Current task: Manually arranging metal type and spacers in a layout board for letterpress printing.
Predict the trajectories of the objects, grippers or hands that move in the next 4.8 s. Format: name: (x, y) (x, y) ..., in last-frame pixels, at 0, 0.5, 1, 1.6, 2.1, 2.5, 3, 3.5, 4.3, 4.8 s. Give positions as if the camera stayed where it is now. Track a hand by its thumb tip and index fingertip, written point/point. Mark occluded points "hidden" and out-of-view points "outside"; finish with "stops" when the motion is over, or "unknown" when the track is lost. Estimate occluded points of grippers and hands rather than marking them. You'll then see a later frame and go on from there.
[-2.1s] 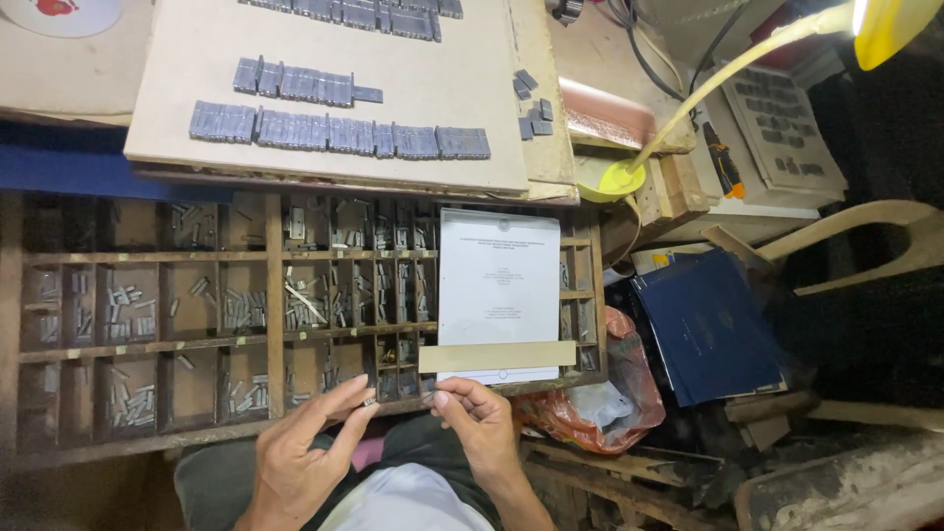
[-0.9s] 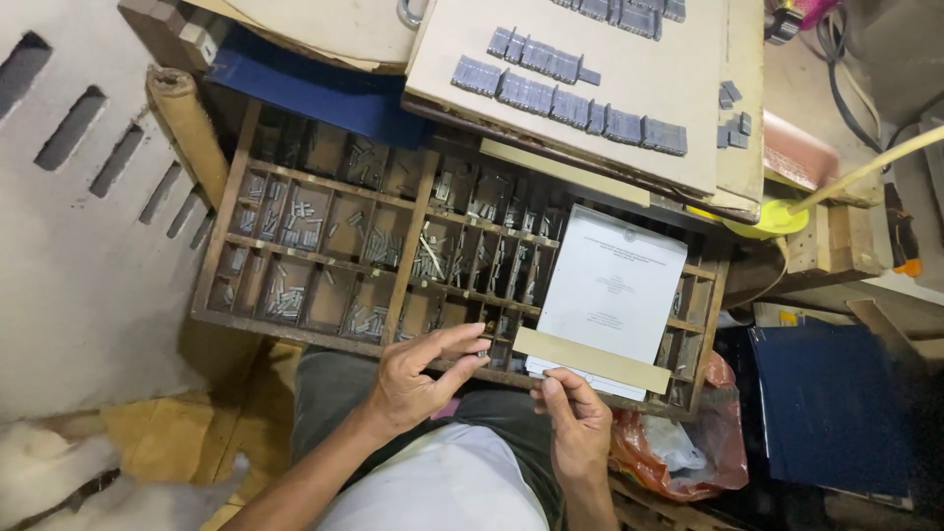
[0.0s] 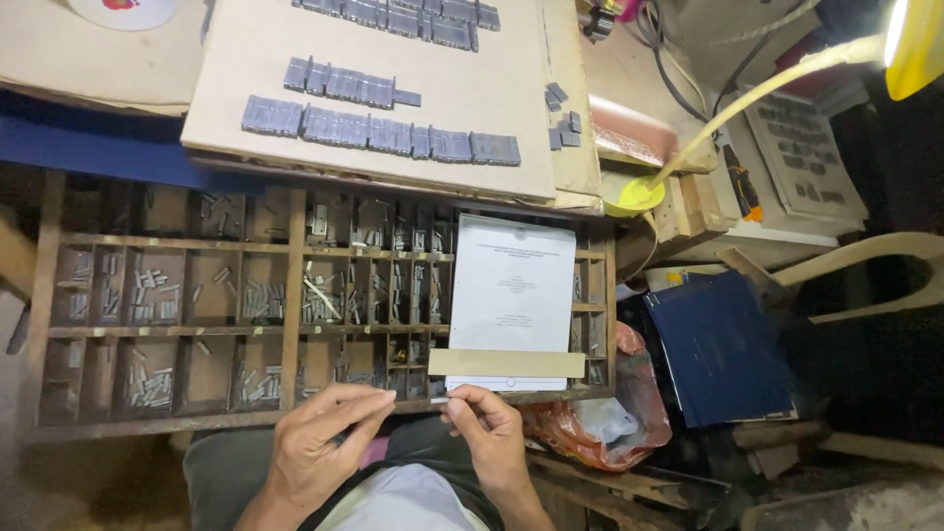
short row of metal type: (392, 401) (394, 402) (405, 412) hidden hidden hidden hidden hidden hidden (200, 400)
left hand: (386, 415)/(391, 392) (390, 413)/(397, 396) (408, 425)/(404, 400) (341, 440)/(362, 413) (281, 458)/(301, 433) (264, 450)/(277, 427) (212, 416)/(211, 398) (188, 400)/(187, 385) (178, 400)/(175, 381) (211, 408)/(183, 385)
right hand: (452, 404)/(446, 397) (460, 401)/(456, 394) (466, 406)/(456, 403) (372, 387)/(366, 390) (236, 297)/(241, 302) (183, 301)/(192, 283) (212, 303)/(191, 280) (207, 289)/(206, 289) (177, 315)/(196, 317) (239, 380)/(236, 365)

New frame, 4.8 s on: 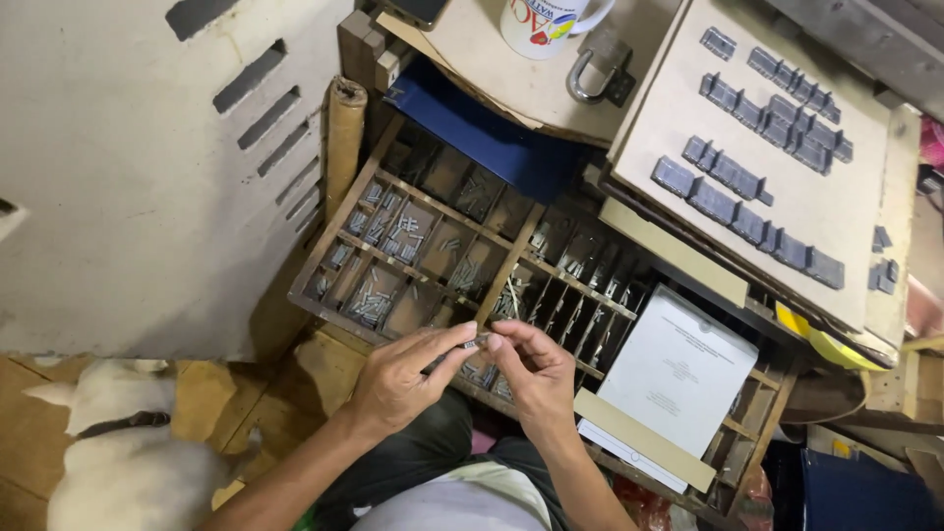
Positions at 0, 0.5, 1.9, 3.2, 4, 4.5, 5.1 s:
short row of metal type: (472, 344) (484, 357) (503, 395) (491, 379) hidden hidden hidden
left hand: (470, 353)/(473, 327) (479, 364)/(483, 341) (496, 393)/(512, 377) (495, 388)/(501, 360) (495, 384)/(503, 372) (493, 378)/(500, 374) (496, 373)/(503, 370)
right hand: (494, 341)/(491, 328) (505, 364)/(501, 364) (507, 414)/(490, 381) (538, 383)/(536, 377) (543, 317)/(543, 312) (546, 327)/(552, 302) (536, 331)/(551, 298)

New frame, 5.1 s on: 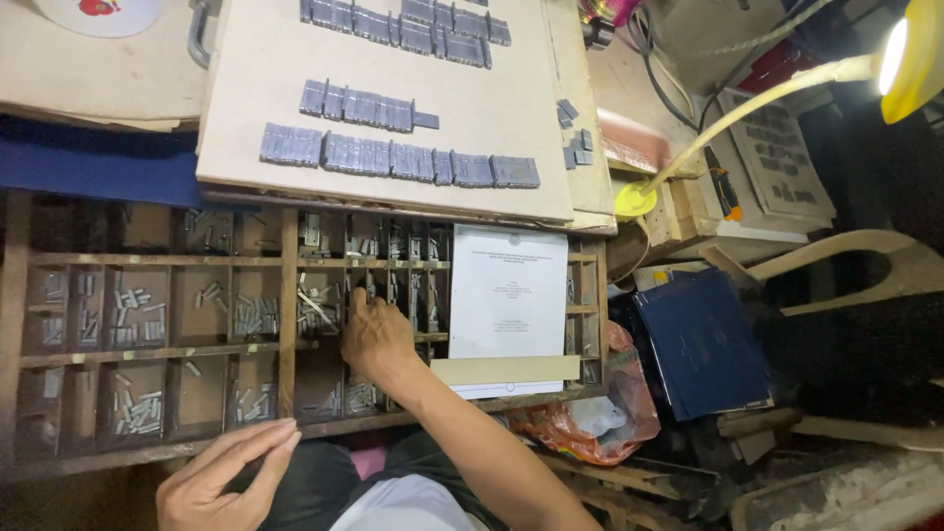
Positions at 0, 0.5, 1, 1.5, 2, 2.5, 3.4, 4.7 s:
left hand: (292, 433)/(296, 426) (294, 433)/(294, 426) (305, 443)/(307, 429) (306, 449)/(306, 434) (314, 467)/(317, 439) (272, 447)/(280, 425) (287, 456)/(283, 423) (175, 452)/(169, 438)
right hand: (360, 334)/(362, 290) (368, 319)/(365, 313) (358, 397)/(355, 394) (363, 414)/(358, 410) (338, 442)/(328, 442) (378, 434)/(350, 397) (296, 426)/(294, 379) (213, 334)/(208, 329)

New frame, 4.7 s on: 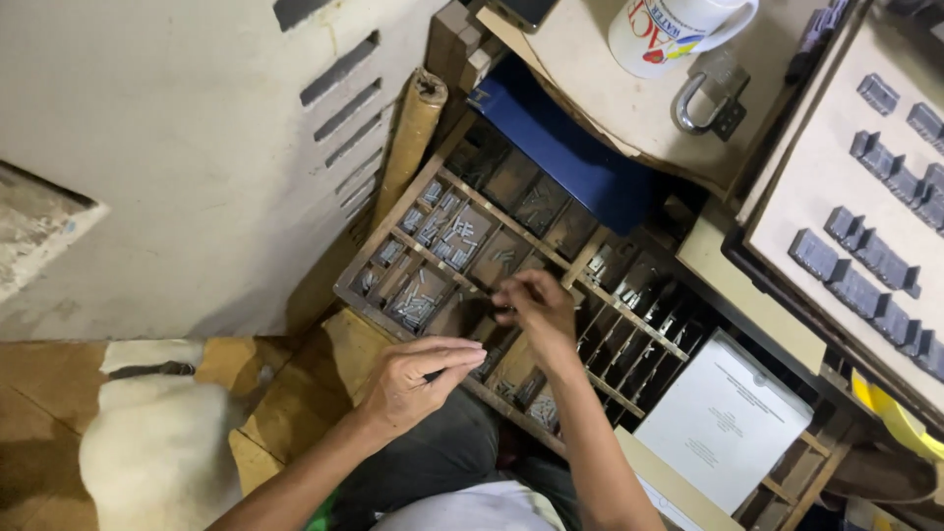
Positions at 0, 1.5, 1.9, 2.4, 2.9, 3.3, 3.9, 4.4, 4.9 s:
short row of metal type: hidden (526, 424) (533, 445) (536, 437) (538, 428) (540, 421) (553, 430) (544, 434) hidden
small metal type piece: hidden hidden hidden hidden (632, 368) (620, 415) (584, 422) hidden hidden
left hand: (479, 364)/(486, 353) (517, 427)/(538, 403) (536, 456)/(550, 422) (518, 429)/(538, 411) (523, 417)/(530, 395) (546, 432)/(557, 400) (560, 443)/(566, 404) (551, 441)/(560, 410) (460, 375)/(473, 355)
right hand: (511, 288)/(509, 282) (551, 432)/(552, 392) (534, 444)/(526, 403) (620, 369)/(624, 357) (635, 377)/(632, 367) (634, 432)/(629, 411) (598, 431)/(588, 419) (550, 423)/(541, 428) (469, 287)/(466, 290)

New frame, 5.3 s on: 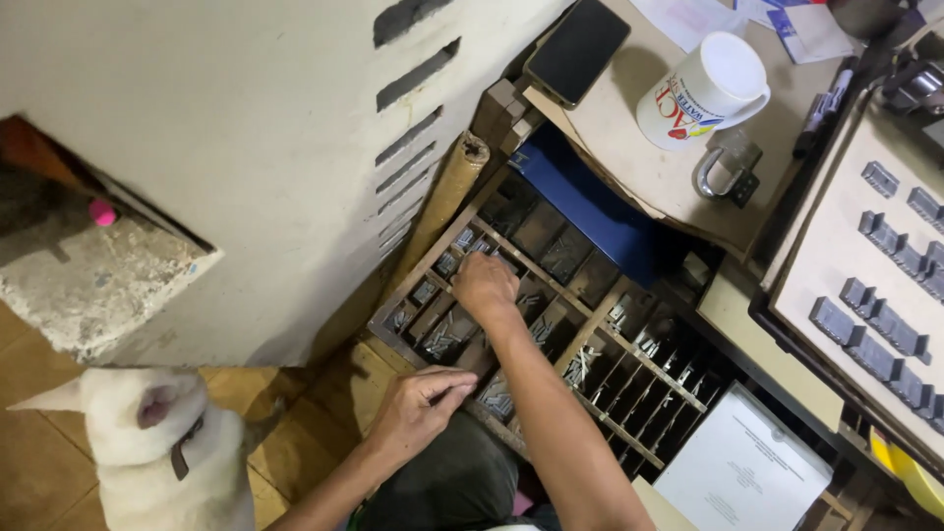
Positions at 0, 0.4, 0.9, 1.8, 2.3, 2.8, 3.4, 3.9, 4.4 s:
short row of metal type: hidden hidden hidden (590, 482) (590, 490) (602, 498) (581, 486) (577, 483) (573, 481)
left hand: (470, 388)/(479, 378) (472, 383)/(478, 364) (473, 383)/(482, 371) (588, 490)/(609, 465) (584, 499)/(610, 471) (584, 512)/(609, 496) (527, 473)/(576, 454) unknown
right hand: (457, 279)/(469, 286) (469, 287)/(470, 290) (503, 309)/(499, 314) (619, 491)/(614, 473) (625, 518)/(619, 487) (612, 497)/(612, 477) (606, 519)/(608, 481) (591, 452)/(590, 447) (584, 497)/(590, 469)

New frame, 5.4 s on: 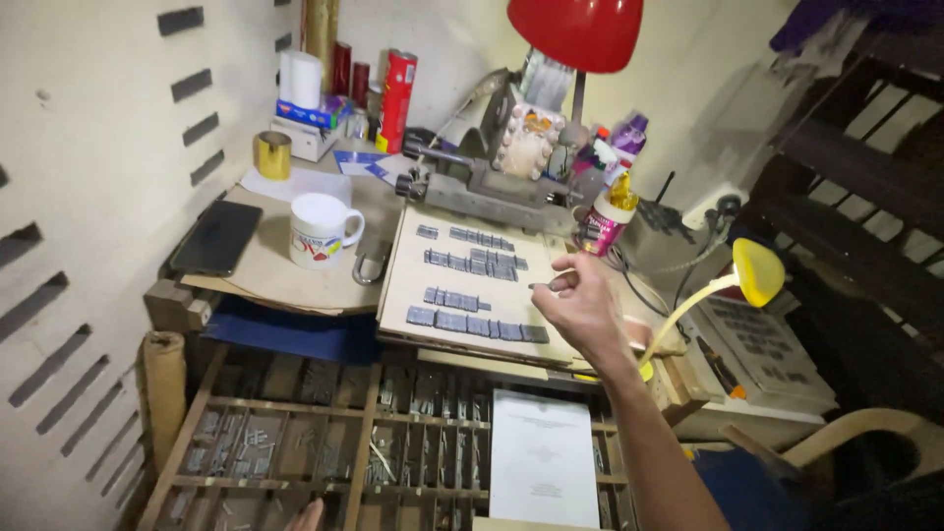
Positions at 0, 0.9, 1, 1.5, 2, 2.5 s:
short row of metal type: (559, 283) (504, 281) (494, 280) (490, 289) stops
right hand: (536, 293)/(552, 273) (495, 294)/(511, 288) (489, 292)/(500, 285) (489, 305)/(483, 299) (499, 315)/(491, 306) (552, 295)/(544, 285)

